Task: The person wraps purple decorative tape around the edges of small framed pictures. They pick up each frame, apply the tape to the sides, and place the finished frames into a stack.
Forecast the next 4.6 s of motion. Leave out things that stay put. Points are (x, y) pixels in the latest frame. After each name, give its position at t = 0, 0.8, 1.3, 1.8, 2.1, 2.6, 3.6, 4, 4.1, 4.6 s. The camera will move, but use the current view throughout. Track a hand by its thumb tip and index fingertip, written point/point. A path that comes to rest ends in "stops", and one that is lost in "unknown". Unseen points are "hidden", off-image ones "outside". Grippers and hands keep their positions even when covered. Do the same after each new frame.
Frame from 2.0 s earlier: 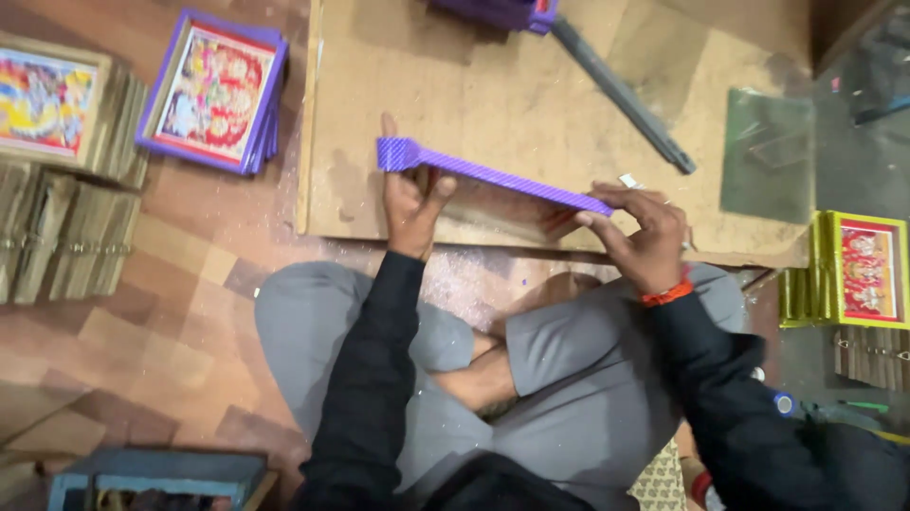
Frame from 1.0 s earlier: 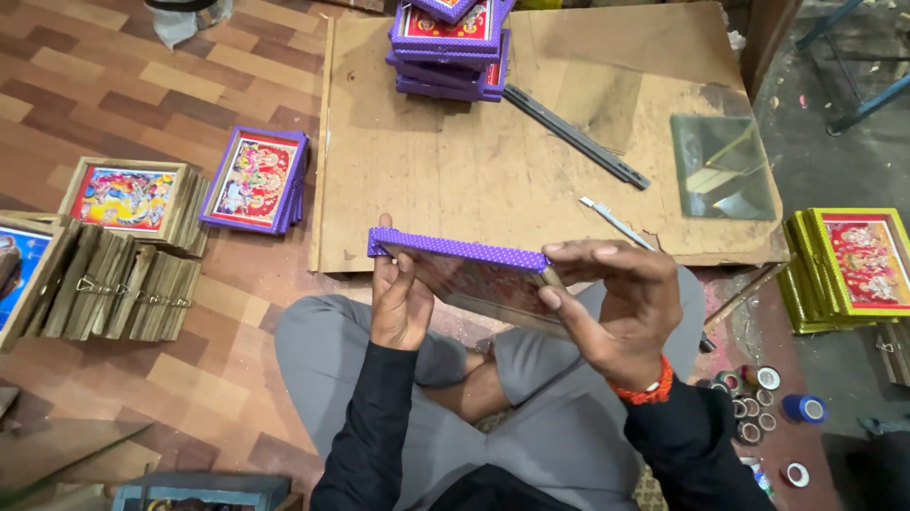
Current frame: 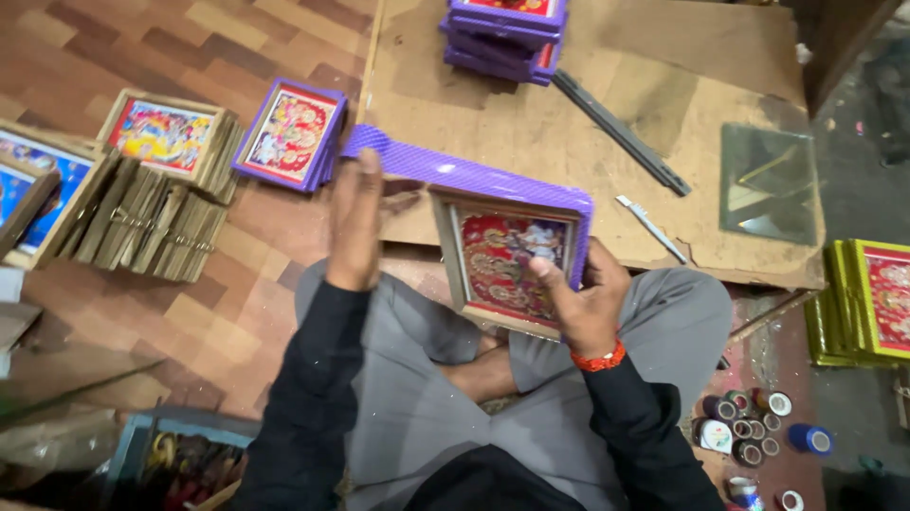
red deity picture frame with purple taped edges: (509, 263) (519, 267) (515, 288) (514, 289) (512, 288) (480, 199) (477, 203) (483, 198) (487, 196) (492, 202)
purple dotted tape roll: (365, 143) (390, 174) (427, 212) (436, 210) (433, 206) (386, 146) (416, 172) (421, 172) (419, 173) (414, 169)
left hand: (388, 161)/(397, 141) (456, 192)/(383, 136) (483, 228)/(424, 179) (480, 223)/(433, 176) (495, 234)/(433, 169) (450, 153)/(380, 111) (464, 193)/(408, 144) (465, 189)/(414, 146) (467, 191)/(411, 146) (473, 192)/(411, 141)
right hand: (538, 259)/(552, 246) (548, 272)/(562, 257) (598, 261)/(589, 247) (520, 260)/(514, 218) (515, 273)/(521, 240) (495, 193)/(501, 152) (475, 196)/(471, 161) (448, 180)/(437, 153) (451, 182)/(441, 158) (542, 200)/(554, 185)

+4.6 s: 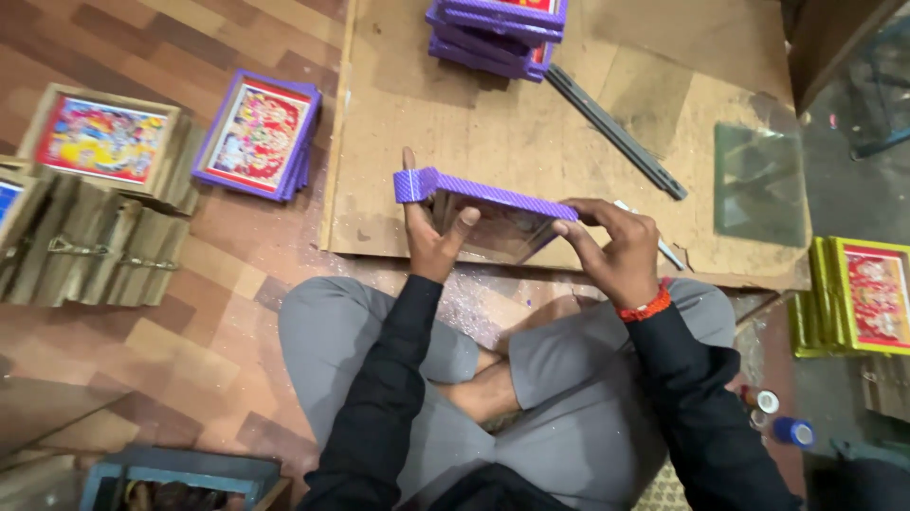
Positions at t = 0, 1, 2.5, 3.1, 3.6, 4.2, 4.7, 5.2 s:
red deity picture frame with purple taped edges: (500, 223) (482, 310) (491, 307) (485, 309) (479, 317) (473, 213) (483, 209) (465, 209)
purple dotted tape roll: (412, 186) (482, 223) (387, 238) (391, 235) (383, 239) (361, 183) (360, 167) (357, 176)
left hand: (480, 213)/(406, 152) (481, 268)/(461, 228) (426, 245)/(381, 207) (424, 241)/(386, 203) (416, 254)/(383, 204) (409, 182)/(354, 148) (405, 165)/(362, 142) (403, 172)/(351, 143)
right hand: (557, 222)/(568, 206) (510, 307)/(523, 292) (563, 305)/(575, 280) (562, 310)/(541, 270) (446, 272)/(467, 260) (473, 192)/(491, 192) (446, 213)/(419, 170) (554, 217)/(528, 189)

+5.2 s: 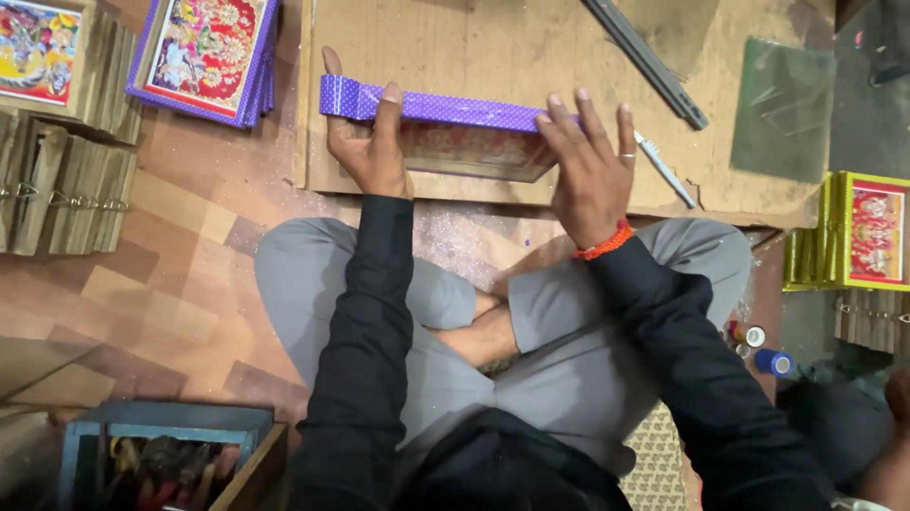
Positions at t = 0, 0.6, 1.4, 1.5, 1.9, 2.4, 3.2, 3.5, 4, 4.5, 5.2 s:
red deity picture frame with purple taped edges: (469, 138) (481, 148) (497, 166) (494, 171) (490, 180) (493, 185) (488, 183) (500, 177) (500, 176) (501, 179) (496, 173)
purple dotted tape roll: (338, 95) (343, 109) (359, 137) (358, 146) (360, 161) (361, 165) (363, 166) (366, 166) (364, 157) stops
slim silver cutter: (665, 170) (651, 146) (657, 158) stops
thin clear glass strip: hidden hidden hidden (571, 153) (550, 161) (544, 150) (517, 143) hidden hidden hidden hidden
left hand: (395, 91)/(329, 52) (404, 136)/(334, 65) (425, 154)/(350, 91) (423, 159)/(349, 99) (423, 173)/(347, 115) (423, 178)/(349, 119) (427, 178)/(353, 120) (427, 179)/(357, 120) (424, 168)/(353, 112) (425, 171)/(355, 115) (421, 161)/(351, 115)
right hand: (571, 148)/(545, 115) (624, 152)/(633, 133) (626, 131)/(640, 102) (587, 146)/(601, 110) (533, 164)/(537, 118) (535, 154)/(551, 112) (513, 161)/(527, 109) (586, 106)/(613, 53) (610, 148)/(611, 126) (485, 227)/(489, 165) (516, 194)/(518, 165)

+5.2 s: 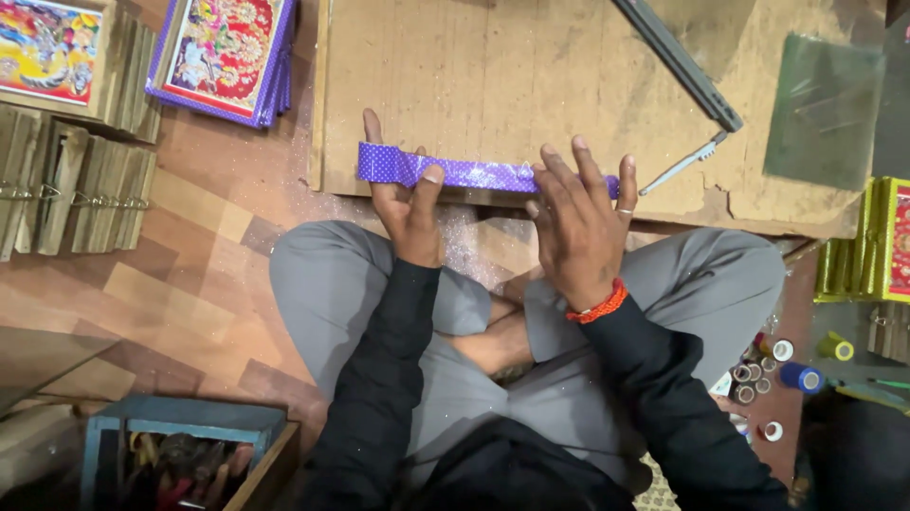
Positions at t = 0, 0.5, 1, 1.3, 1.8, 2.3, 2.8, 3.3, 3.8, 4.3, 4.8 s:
red deity picture frame with purple taped edges: (515, 180) (516, 183) (515, 183) (514, 184) (515, 181) (516, 170) (570, 213) (575, 229) (574, 220) (569, 229) (559, 234)
purple dotted tape roll: (378, 162) (373, 168) (389, 172) (397, 174) (398, 168) (398, 168) (448, 202) (493, 221) (478, 210) (483, 230) (486, 245)
left hand: (438, 168)/(367, 119) (432, 167)/(357, 124) (434, 173)/(372, 131) (451, 187)/(375, 136) (452, 179)/(375, 130) (462, 181)/(374, 126) (523, 216)/(431, 150) (536, 240)/(515, 167) (525, 233)/(487, 153) (525, 249)/(498, 176) (525, 260)/(507, 192)
right hand: (535, 202)/(538, 173) (592, 203)/(584, 177) (505, 199)/(496, 167) (496, 197)/(486, 164) (459, 188)/(438, 159) (529, 182)/(543, 152) (592, 221)/(620, 204) (610, 261)/(643, 230) (615, 237)/(640, 234) (611, 246)/(643, 234) (604, 262)/(619, 243)

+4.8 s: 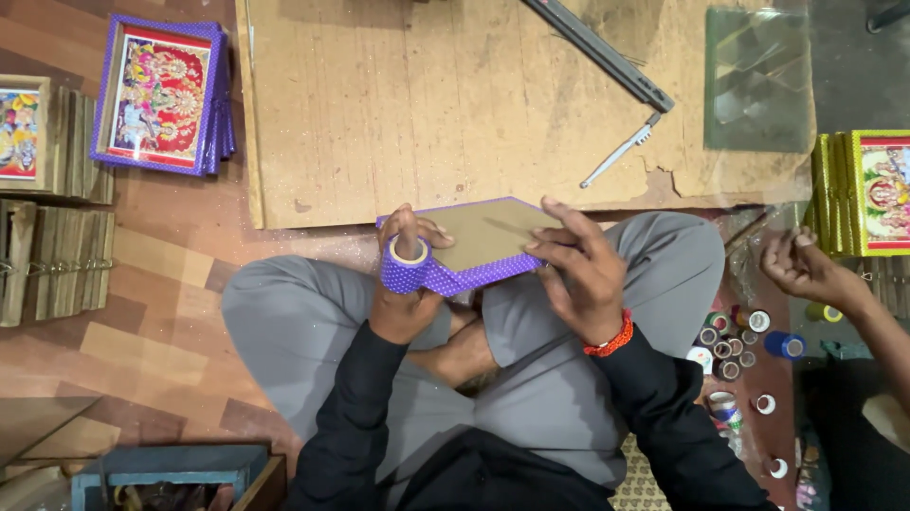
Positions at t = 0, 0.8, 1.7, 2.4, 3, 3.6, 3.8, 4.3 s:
red deity picture frame with purple taped edges: (481, 241) (470, 299) (453, 272) (451, 275) (419, 199) (407, 162) (403, 160) (412, 187)
purple dotted tape roll: (407, 263) (459, 199) (345, 194) (354, 191) (283, 161) (295, 132) (289, 132) (287, 167)
left hand: (458, 270)/(406, 210) (461, 251)/(442, 204) (382, 197)/(333, 150) (381, 208)/(356, 145) (357, 169)/(266, 110) (337, 118)/(272, 79) (335, 120)/(272, 85) (339, 160)/(276, 121)
right hand: (534, 261)/(541, 241) (473, 273)/(479, 245) (496, 260)/(517, 222) (472, 247)/(452, 187) (428, 163)/(461, 167) (389, 177)/(348, 128) (435, 165)/(396, 121) (557, 128)/(581, 98)

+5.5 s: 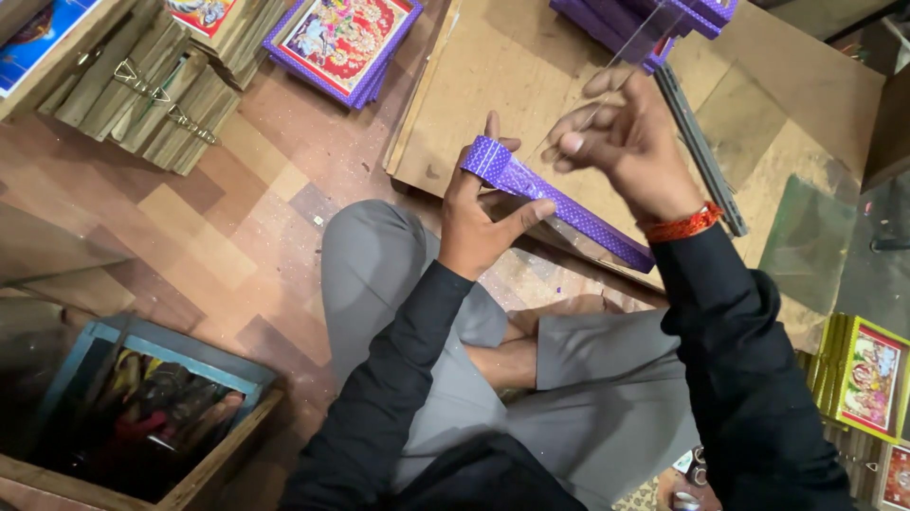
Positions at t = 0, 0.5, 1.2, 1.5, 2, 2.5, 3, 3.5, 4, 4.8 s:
red deity picture frame with purple taped edges: (586, 234) (594, 213) (585, 220) (582, 210) (583, 210) (512, 77) (347, 8) (333, 24) stops
purple dotted tape roll: (486, 158) (504, 138) (512, 131) (488, 119) (490, 112) (426, 157) (430, 158) stops
wooden frame with blue deity picture: hidden hidden hidden hidden hidden outside outside outside (253, 98) (551, 195)
left hand: (550, 207)/(491, 123) (553, 179)/(520, 111) (545, 167)/(534, 115) (559, 163)/(500, 93) (547, 150)/(495, 88) (455, 198)/(428, 165) (303, 131)/(287, 127) outside unknown
right hand: (575, 137)/(597, 89) (672, 157)/(684, 128) (560, 198)/(559, 155) (592, 210)/(593, 172) (626, 236)/(650, 226) (541, 123)/(546, 111) (343, 40)/(334, 33) (582, 196)/(575, 169) (644, 233)/(642, 203) (766, 303)/(773, 294)

